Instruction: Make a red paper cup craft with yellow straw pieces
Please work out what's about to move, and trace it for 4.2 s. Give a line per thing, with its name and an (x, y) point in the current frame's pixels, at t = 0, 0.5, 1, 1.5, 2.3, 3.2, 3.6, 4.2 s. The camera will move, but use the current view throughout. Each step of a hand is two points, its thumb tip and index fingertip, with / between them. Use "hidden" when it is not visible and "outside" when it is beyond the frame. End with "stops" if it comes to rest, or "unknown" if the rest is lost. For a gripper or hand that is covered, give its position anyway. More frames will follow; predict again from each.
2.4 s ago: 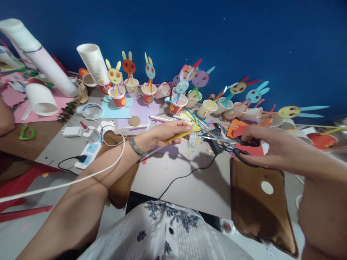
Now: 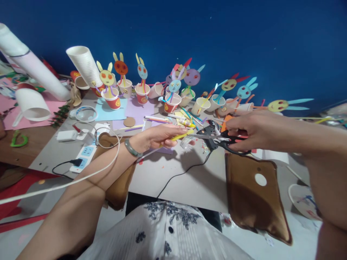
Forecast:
black-handled scissors: (220, 139) (222, 142) (203, 154) (191, 162) (184, 167) stops
yellow straw pieces on a white straw: (179, 136) (176, 131) (177, 130) (177, 131) (187, 134) (178, 129) (175, 127) (183, 121)
roll of clear tape: (186, 142) (185, 128) (188, 129) (192, 128) (197, 130) (191, 126) (190, 132) (188, 137)
left hand: (190, 131)/(186, 135) (187, 123)/(185, 128) (190, 119)/(185, 123) (187, 119)/(183, 121) (195, 129)/(188, 128) (184, 120)/(183, 121) (184, 114)/(179, 118) (191, 120)/(181, 123)
right hand: (228, 144)/(236, 138) (219, 147)/(229, 140) unknown

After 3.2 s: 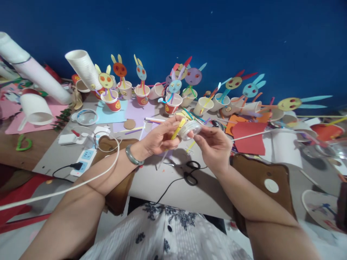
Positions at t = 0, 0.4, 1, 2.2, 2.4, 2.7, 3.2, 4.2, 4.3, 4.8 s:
yellow straw pieces on a white straw: (176, 133) (174, 130) (182, 124) (185, 134) (187, 130) (188, 132) (187, 127) (176, 136) stops
roll of clear tape: (190, 130) (191, 135) (187, 141) hidden hidden hidden hidden hidden hidden hidden
left hand: (182, 123)/(182, 124) (183, 117)/(178, 120) (190, 124)/(180, 126) (192, 141)/(184, 143) (191, 142)/(185, 144) (191, 143)/(185, 145) (190, 138)/(186, 143) (183, 118)/(179, 125) (181, 115)/(176, 123) (176, 112)/(178, 119)
right hand: (193, 135)/(197, 130) (192, 129)/(196, 131) (183, 123)/(183, 127) (193, 119)/(193, 126) (196, 115)/(193, 120) (197, 115)/(194, 120) (189, 119)/(187, 125) (170, 145)/(177, 149) (169, 144)/(176, 148) (169, 145)/(174, 148)

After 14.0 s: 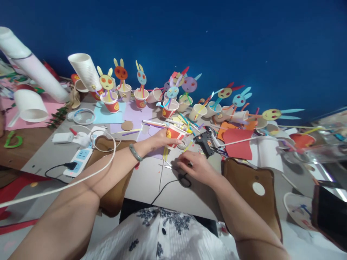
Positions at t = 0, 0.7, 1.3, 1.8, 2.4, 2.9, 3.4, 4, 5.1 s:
red paper cup: (175, 134) (177, 133) (171, 122) (167, 120) (169, 123) (170, 123) (169, 123) (167, 123) (166, 121)
dark pen-like pointed tool: hidden (217, 151) (203, 145) (184, 138) (175, 137) stops
left hand: (184, 142)/(180, 136) (185, 142)/(182, 135) (169, 110)/(177, 125) (160, 107)/(171, 123) (164, 112)/(173, 126) (166, 111)/(175, 126) (167, 111)/(173, 127) (172, 112)/(170, 131) (172, 114)/(169, 130)
right hand: (179, 162)/(180, 163) (222, 153)/(218, 150) unknown

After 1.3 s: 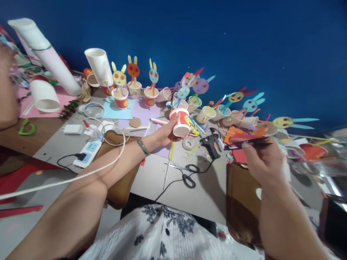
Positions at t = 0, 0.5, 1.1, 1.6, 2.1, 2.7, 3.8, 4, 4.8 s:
dark pen-like pointed tool: (211, 148) (194, 138) (184, 137) stops
left hand: (181, 109)/(186, 125) (171, 106)/(181, 122) (175, 111)/(182, 126) (177, 111)/(184, 126) (178, 110)/(183, 127) (183, 112)/(180, 130) (184, 113)/(178, 130) (183, 113)/(180, 129) (187, 118)/(181, 128)

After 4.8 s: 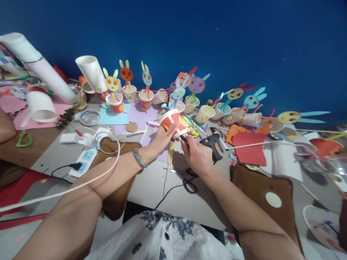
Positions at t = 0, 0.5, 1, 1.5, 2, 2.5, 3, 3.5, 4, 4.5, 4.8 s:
red paper cup: (173, 123) (176, 124) (179, 123) (178, 123) (172, 120) (177, 122) (177, 121) (187, 137) (183, 134) stops
dark pen-like pointed tool: (184, 139) (184, 140) (187, 147) (188, 146) (185, 141) (188, 144) (186, 139) (208, 137) (199, 139) (194, 139) (192, 139)
left hand: (182, 121)/(177, 131) (184, 122)/(178, 128) (186, 130)/(182, 124) (187, 129)/(182, 127) (174, 112)/(181, 124) (181, 120)/(184, 129) (185, 124)/(181, 124) unknown
right hand: (181, 141)/(184, 143) (180, 140)/(184, 146) (183, 138)/(181, 146) (184, 137)/(183, 144) (185, 141)/(184, 149) (186, 136)/(184, 145) (183, 138)/(183, 147) (194, 142)/(203, 140) (193, 143)/(194, 143) unknown

